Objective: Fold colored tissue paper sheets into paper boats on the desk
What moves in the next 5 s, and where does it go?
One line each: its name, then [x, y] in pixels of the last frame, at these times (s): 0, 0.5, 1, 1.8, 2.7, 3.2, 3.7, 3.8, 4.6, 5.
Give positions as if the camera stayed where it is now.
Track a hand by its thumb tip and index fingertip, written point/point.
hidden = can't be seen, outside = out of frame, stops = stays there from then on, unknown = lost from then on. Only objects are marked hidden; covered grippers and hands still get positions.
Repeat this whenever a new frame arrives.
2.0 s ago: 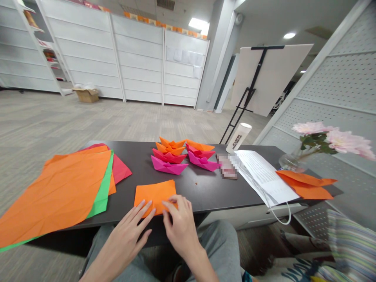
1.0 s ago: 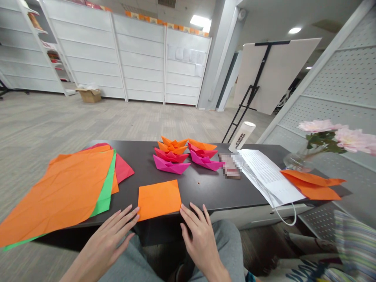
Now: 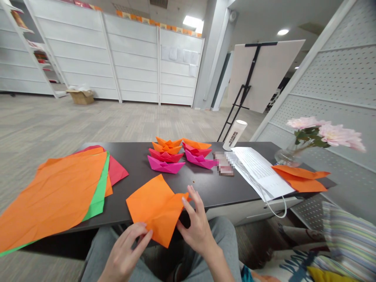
orange paper sheet being folded into a boat: [156, 208] [156, 202] [150, 201] [153, 200] [156, 198] [155, 198] [155, 196] stops
left hand: [137, 239]/[152, 234] [155, 228]/[161, 220] [152, 221]/[159, 215] [143, 227]/[152, 213] [150, 197]/[154, 190] [150, 202]/[156, 198] [152, 213]/[160, 199] [153, 212]/[160, 198] [156, 213]/[159, 197] [156, 219]/[159, 196]
right hand: [183, 216]/[180, 199] [178, 221]/[173, 221] [172, 199]/[170, 198] [160, 215]/[156, 201] [160, 214]/[157, 200] [160, 212]/[157, 200] [160, 205]/[155, 197] [159, 204]/[155, 195] [158, 207]/[154, 191] [154, 209]/[154, 191]

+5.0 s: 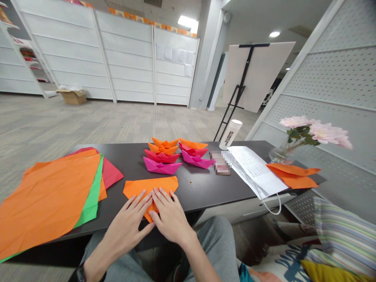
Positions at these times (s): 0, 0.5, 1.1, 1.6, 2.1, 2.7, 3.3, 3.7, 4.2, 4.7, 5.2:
orange paper sheet being folded into a boat: [151, 197] [151, 196] [151, 197] [151, 196] [151, 196] [152, 196] [152, 195] [152, 196] [153, 197] [154, 205] [152, 213]
left hand: [153, 222]/[156, 198] [152, 226]/[155, 199] [152, 212]/[155, 197] [152, 211]/[156, 196] [152, 212]/[156, 196] [152, 212]/[156, 197] [149, 210]/[149, 193] [151, 213]/[152, 196] [151, 215]/[154, 195] [135, 222]/[142, 206] [120, 221]/[118, 211]
right hand: [150, 212]/[150, 193] [149, 223]/[151, 194] [160, 199]/[152, 190] [171, 186]/[164, 176] [177, 181]/[170, 173] [166, 194]/[161, 188] [161, 205]/[156, 194] [161, 206]/[155, 194] [167, 210]/[164, 195] [179, 216]/[171, 201] [184, 210]/[182, 200]

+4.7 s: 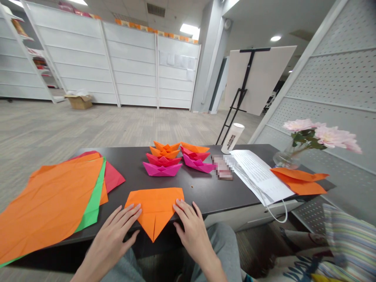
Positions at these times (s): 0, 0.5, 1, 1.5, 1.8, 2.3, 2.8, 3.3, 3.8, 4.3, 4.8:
orange paper sheet being folded into a boat: [154, 210] [153, 219] [157, 206] [156, 210] [156, 208] [156, 209] [157, 202] [158, 199] stops
left hand: [136, 228]/[143, 211] [120, 226]/[119, 216] [137, 202]/[135, 199] [126, 218]/[132, 211] [127, 224]/[130, 207] [127, 231]/[134, 216] [128, 211]/[131, 206] [130, 205]/[133, 202] [156, 227]/[160, 205] [153, 228]/[159, 205] [127, 231]/[131, 210]
right hand: [180, 222]/[172, 206] [185, 216]/[183, 206] [184, 201]/[178, 196] [181, 228]/[175, 212] [182, 225]/[175, 213] [183, 220]/[176, 215] [184, 202]/[181, 203] [185, 197]/[182, 194] [173, 206]/[168, 198] [183, 220]/[177, 203] [186, 219]/[178, 203]

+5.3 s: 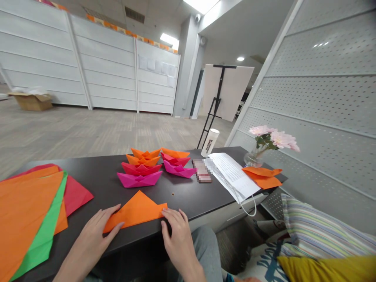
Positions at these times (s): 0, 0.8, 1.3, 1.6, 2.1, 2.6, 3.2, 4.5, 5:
orange paper sheet being folded into a boat: [139, 211] [133, 219] [136, 221] [132, 219] [131, 216] [133, 215] [130, 212] [141, 207] [141, 207]
left hand: [122, 222]/[120, 208] [118, 229]/[114, 226] [117, 229]/[115, 227] [117, 226]/[114, 226] [114, 225]/[108, 225] [113, 224]/[106, 217] [111, 224]/[104, 217] [111, 223]/[110, 220] [110, 219]/[111, 223]
right hand: [166, 223]/[159, 214] [164, 220]/[163, 213] [163, 221]/[162, 208] [164, 217]/[163, 219] [164, 218]/[160, 217] [165, 221]/[158, 224] [159, 213]/[157, 210] [167, 206]/[163, 209] [166, 206]/[162, 208]

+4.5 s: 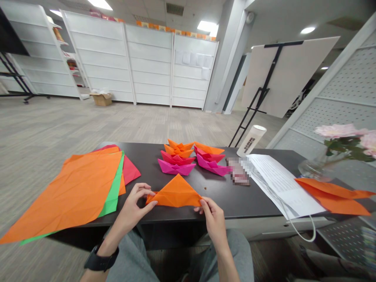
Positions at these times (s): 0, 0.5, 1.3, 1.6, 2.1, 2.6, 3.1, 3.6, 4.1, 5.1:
left hand: [155, 200]/[154, 197] [154, 197]/[154, 200] [155, 193]/[155, 198] [153, 191]/[152, 191] [154, 197]/[151, 200] [153, 197]/[153, 198] [153, 197]/[152, 193] [154, 198]/[156, 198] [151, 194]/[150, 194] [151, 196]/[148, 194]
right hand: [202, 199]/[196, 200] [201, 199]/[196, 200] [196, 199]/[192, 202] [198, 196]/[192, 200] [199, 196]/[193, 199] [197, 196]/[192, 199] [194, 199]/[189, 199] [197, 198]/[193, 201] [196, 198]/[191, 206] [248, 175]/[246, 170]

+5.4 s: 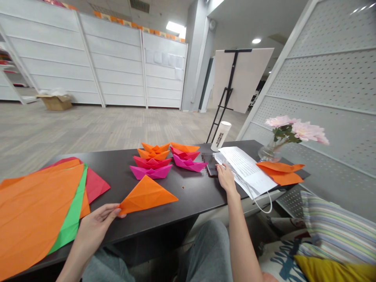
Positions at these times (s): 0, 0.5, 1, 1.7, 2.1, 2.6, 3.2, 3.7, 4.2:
orange paper sheet being folded into a boat: [146, 196] [148, 197] [151, 199] [151, 202] [144, 201] [143, 206] [141, 214] [140, 215] [144, 208]
left hand: [123, 208]/[120, 206] [123, 208]/[121, 207] [124, 210]/[122, 208] [134, 221]/[134, 207] [142, 215]/[141, 208] [139, 216]/[139, 211] [133, 216]/[139, 210] [130, 215]/[132, 213] [132, 212]/[133, 205]
right hand: [219, 167]/[215, 166] [220, 168]/[217, 164] [198, 192]/[191, 181] [145, 216]/[138, 206] [146, 214]/[138, 206] [145, 218]/[135, 209] [135, 236]/[138, 207] [155, 216]/[150, 199] [150, 211]/[139, 208]

